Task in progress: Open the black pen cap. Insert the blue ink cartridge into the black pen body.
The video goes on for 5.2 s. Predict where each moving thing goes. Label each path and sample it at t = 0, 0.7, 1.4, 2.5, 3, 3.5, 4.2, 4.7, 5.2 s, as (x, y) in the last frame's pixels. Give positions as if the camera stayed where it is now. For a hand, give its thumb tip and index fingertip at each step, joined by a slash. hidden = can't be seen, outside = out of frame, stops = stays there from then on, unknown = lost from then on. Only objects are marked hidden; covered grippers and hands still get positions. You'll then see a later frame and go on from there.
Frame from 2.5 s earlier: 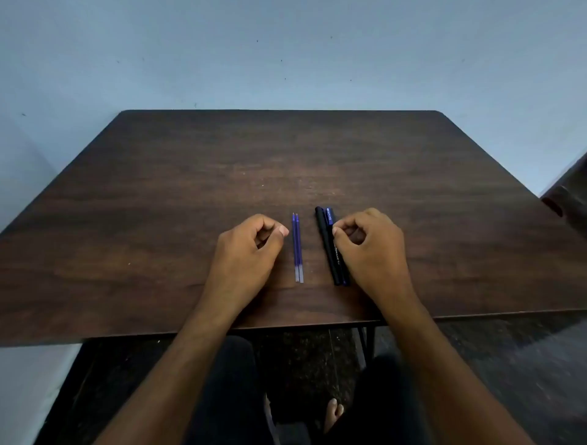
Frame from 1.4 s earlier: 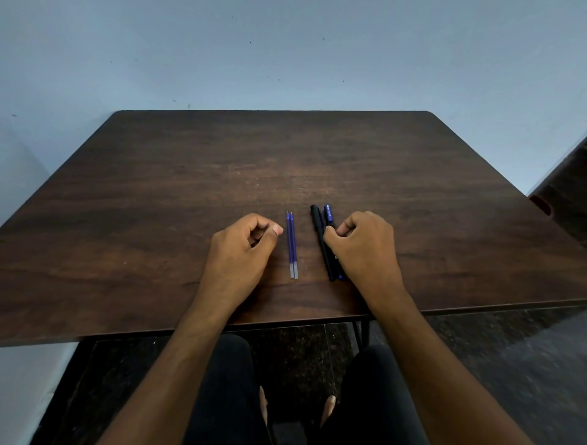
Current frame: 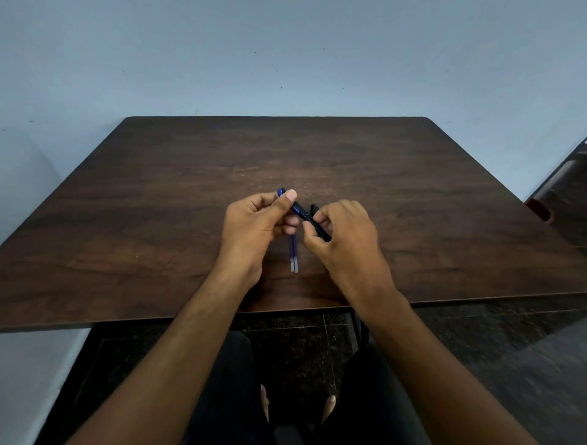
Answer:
black pen barrel: (322, 233) (324, 224) (321, 225) (325, 225) (318, 227) (310, 226) (319, 227) stops
black pen cap with blue clip: (290, 201) (282, 202) (281, 201) (258, 226) (255, 227) hidden hidden hidden hidden
black and blue pen grip tip: hidden hidden hidden (300, 210) (294, 213) (282, 207) (282, 207) (276, 209) (277, 206)
left hand: (291, 195)/(291, 202) (285, 205)/(289, 201) (283, 204)/(288, 202) (267, 209)/(258, 219) (265, 206)/(253, 218) (284, 210)/(288, 203) (285, 207)/(288, 197) (288, 198)/(287, 205) (285, 209)/(284, 202)
right hand: (308, 227)/(319, 226) (299, 209)/(299, 214) (295, 210)/(293, 198) (315, 225)/(309, 210) (310, 227)/(303, 216) (300, 222)/(295, 221) (299, 221)/(294, 226) (294, 224)/(289, 218) (294, 221)/(290, 216)

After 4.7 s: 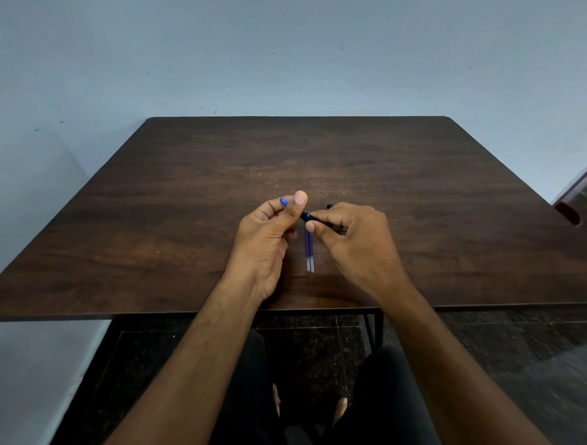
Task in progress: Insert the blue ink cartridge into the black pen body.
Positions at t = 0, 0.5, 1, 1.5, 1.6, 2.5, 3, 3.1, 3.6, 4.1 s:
black pen barrel: (330, 225) (332, 224) (332, 223) (334, 220) (335, 219) (332, 223) (338, 226) stops
black and blue pen grip tip: (293, 207) (294, 204) (296, 204) (295, 202) (298, 200) (295, 203) (293, 201) (292, 199) (262, 183) (262, 235)
left hand: (305, 196)/(303, 204) (302, 208)/(301, 200) (295, 210)/(301, 194) (302, 198)/(304, 201) (300, 205)/(304, 196) (306, 200)/(301, 206) (304, 191)/(294, 206) (302, 189)/(292, 204) (271, 174)/(265, 187) (280, 233)/(264, 223)
right hand: (311, 223)/(305, 216) (311, 219)/(307, 214) (312, 218)/(307, 214) (310, 217)/(307, 202) (313, 216)/(310, 199) (310, 220)/(309, 205) (310, 218)/(311, 206) (310, 219)/(311, 207) stops

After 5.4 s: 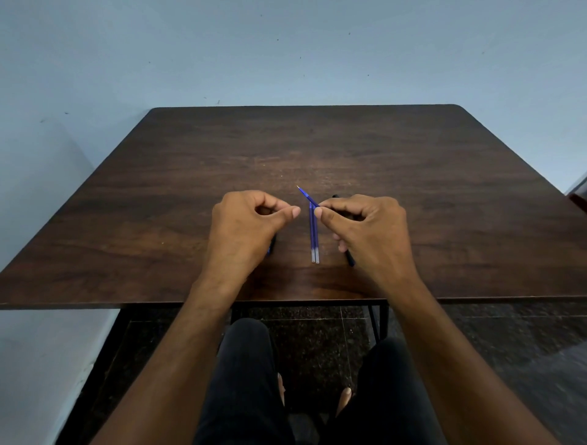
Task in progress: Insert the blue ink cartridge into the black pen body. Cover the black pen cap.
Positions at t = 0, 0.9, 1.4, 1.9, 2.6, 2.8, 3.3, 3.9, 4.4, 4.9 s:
black pen barrel: (345, 217) (338, 233) (317, 213) (318, 212) (333, 216) (338, 216) (340, 215) (328, 211) (295, 206) (278, 211)
blue ink cartridge: (310, 199) (312, 189) (333, 178) (349, 183) (409, 186) (409, 216) (401, 229) stops
left hand: (299, 207)/(289, 213) (318, 219)/(311, 208) (328, 219)/(315, 208) (325, 220)/(317, 210) (339, 223)/(332, 213) (342, 224)/(334, 212) (344, 220)/(335, 210) (334, 216)/(324, 205) (302, 210)/(291, 200) (284, 217)/(274, 207)
right hand: (319, 207)/(317, 204) (319, 200)/(318, 197) (324, 189)/(323, 191) (339, 194)/(337, 195) (410, 169)/(407, 176) (400, 196)/(401, 201) (386, 215)/(397, 220) (384, 212)/(400, 219) (361, 203)/(367, 213) (318, 211)/(327, 210)

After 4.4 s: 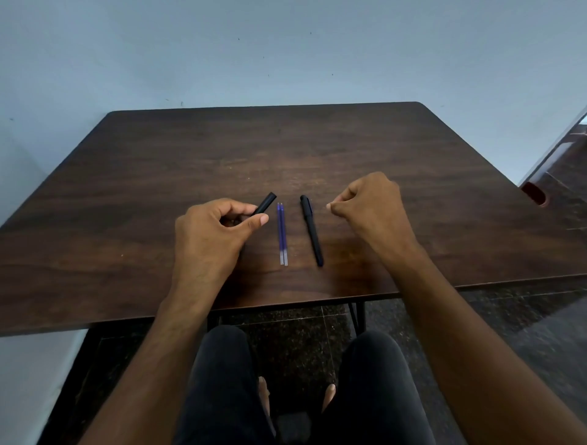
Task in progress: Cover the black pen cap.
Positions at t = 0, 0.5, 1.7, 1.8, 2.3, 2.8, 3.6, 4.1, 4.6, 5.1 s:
black pen barrel: (260, 209) (243, 215) (243, 217) (245, 218) (247, 221) (247, 222) (250, 218) (244, 217) (230, 213) (210, 222)
blue ink cartridge: (284, 234) (284, 234) (284, 243) (286, 243) (280, 180) (282, 175) (262, 196) (252, 201) (238, 200) (229, 206)
left hand: (267, 214)/(256, 203) (249, 221)/(238, 212) (250, 224)/(240, 215) (250, 224)/(242, 215) (251, 227)/(241, 214) (252, 226)/(242, 211) (256, 222)/(247, 210) (248, 221)/(239, 207) (233, 217)/(224, 202) (217, 224)/(210, 207)
right hand: (328, 203)/(333, 212) (286, 213)/(294, 211) (285, 212)/(290, 208) (282, 213)/(291, 209) (295, 166)/(299, 177) (298, 166)/(298, 176) (268, 197)/(275, 208) (271, 186)/(277, 194) (259, 183)/(267, 193) (237, 226)/(255, 237)

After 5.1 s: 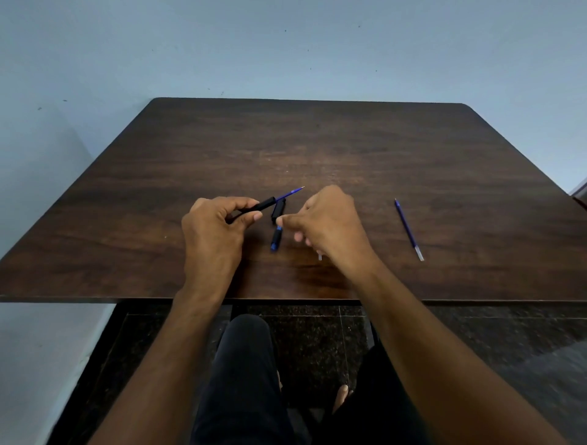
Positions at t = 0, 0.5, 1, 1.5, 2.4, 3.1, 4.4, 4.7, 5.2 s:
black pen barrel: (251, 210) (250, 210) (259, 211) (260, 212) (265, 212) (265, 212) (268, 214) stops
black and blue pen grip tip: (276, 239) (285, 239) (334, 176) (328, 183) (305, 192) (299, 188) (301, 191) stops
left hand: (258, 213)/(253, 196) (259, 214)/(252, 198) (267, 217)/(261, 198) (268, 215)/(262, 199) (275, 215)/(270, 200) (274, 215)/(268, 200) (276, 218)/(269, 203) stops
right hand: (276, 217)/(294, 229) (280, 226)/(292, 240) (327, 179)/(325, 185) (323, 185)/(317, 189) (302, 195)/(298, 198) (293, 192)/(293, 197) (294, 199)/(295, 192) (288, 196)/(296, 193) (292, 194)/(297, 201)

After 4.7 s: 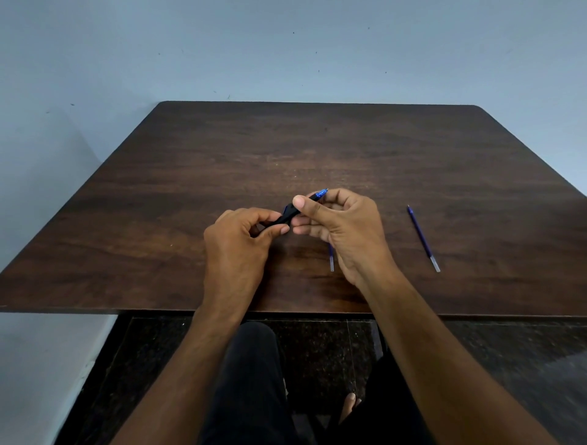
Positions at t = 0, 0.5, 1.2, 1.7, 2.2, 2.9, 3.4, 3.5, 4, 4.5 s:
right hand: (299, 202)/(306, 199) (303, 201)/(308, 208) (304, 203)/(308, 203) (304, 200)/(308, 206) (306, 203)/(308, 204) (311, 200)/(309, 198) (306, 197)/(309, 198) (311, 200)/(308, 195) (308, 199)/(308, 193) (304, 197)/(305, 198)

